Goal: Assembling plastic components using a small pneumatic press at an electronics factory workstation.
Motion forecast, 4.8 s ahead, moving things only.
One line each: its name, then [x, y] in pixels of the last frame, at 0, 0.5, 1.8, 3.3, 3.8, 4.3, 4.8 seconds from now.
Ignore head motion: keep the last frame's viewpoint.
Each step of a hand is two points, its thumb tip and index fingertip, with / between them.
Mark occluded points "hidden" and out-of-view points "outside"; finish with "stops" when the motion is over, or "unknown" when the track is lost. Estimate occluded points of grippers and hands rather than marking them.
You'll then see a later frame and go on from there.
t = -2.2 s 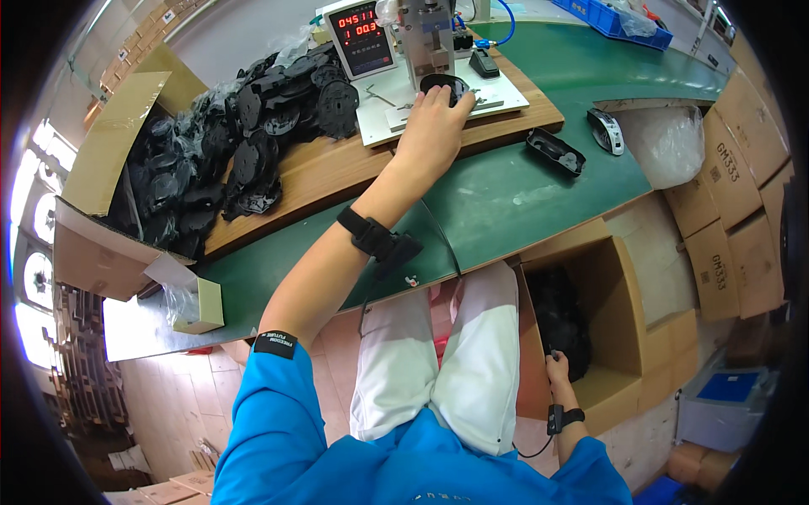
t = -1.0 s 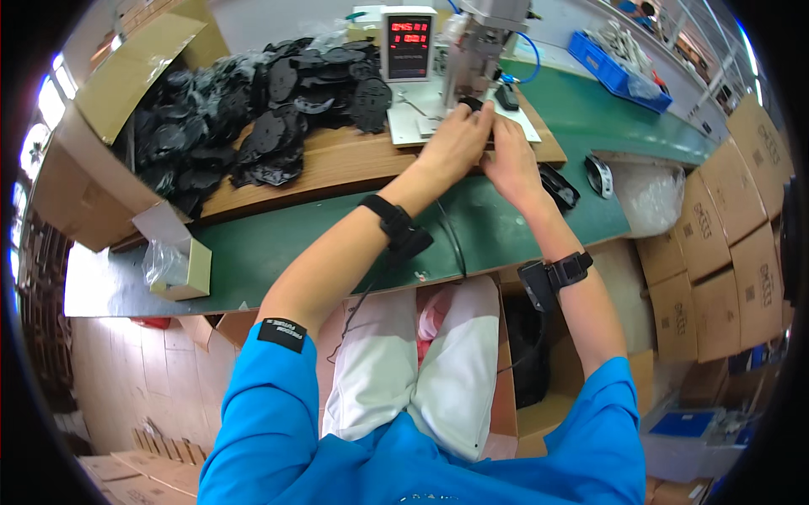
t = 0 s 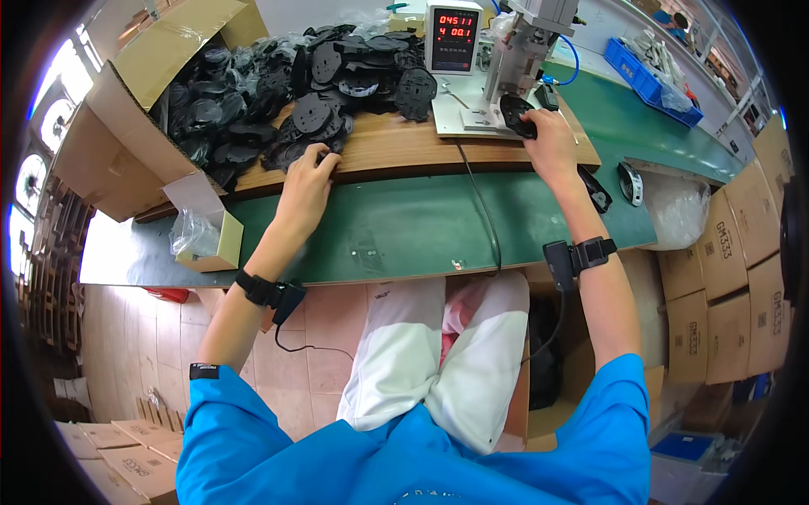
black oval plastic plate: [518, 116] [509, 121] [535, 392] hidden hidden hidden hidden
black oval plastic plate: hidden [285, 146] [513, 112] [521, 115] [519, 117] [514, 116] [569, 147]
black oval plastic plate: hidden hidden [340, 156] [340, 156] [340, 156] [386, 149] [509, 123]
left hand: [326, 184]/[335, 157] [287, 151]/[285, 126] [510, 133]/[529, 120] [498, 174]/[534, 132] [308, 181]/[318, 152] [379, 165]/[400, 137] [491, 138]/[516, 121]
right hand: [532, 135]/[526, 120] [521, 143]/[515, 128] [533, 392]/[538, 386] [533, 135]/[529, 122] [533, 138]/[526, 122] [530, 138]/[521, 123] [565, 161]/[569, 148]

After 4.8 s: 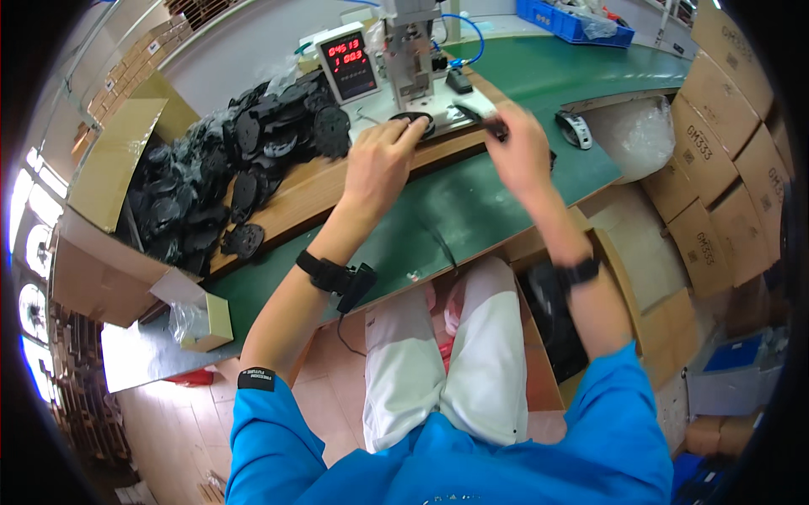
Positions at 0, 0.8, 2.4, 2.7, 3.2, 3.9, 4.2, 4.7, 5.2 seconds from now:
black oval plastic plate: [484, 121] [563, 360] hidden hidden hidden hidden hidden hidden hidden
black oval plastic plate: [412, 125] [427, 107] [427, 111] [428, 112] [425, 113] [520, 222] [551, 321] [547, 350] [557, 347]
black oval plastic plate: [241, 240] [241, 240] [243, 241] [271, 239] [274, 224] [421, 116] [426, 106] stops
left hand: [403, 145]/[420, 120] [430, 124]/[441, 109] [241, 269]/[239, 243] [267, 262]/[266, 240] [270, 263]/[277, 235] [414, 145]/[428, 115] [432, 132]/[440, 112] [435, 135]/[442, 116] [440, 135]/[446, 117]
right hand: [486, 136]/[485, 122] [560, 362]/[563, 356] [450, 124]/[436, 112] [451, 125]/[438, 113] [447, 127]/[435, 115] [526, 241]/[527, 217] [552, 337]/[554, 319] [549, 359]/[549, 348] [551, 348]/[554, 343]

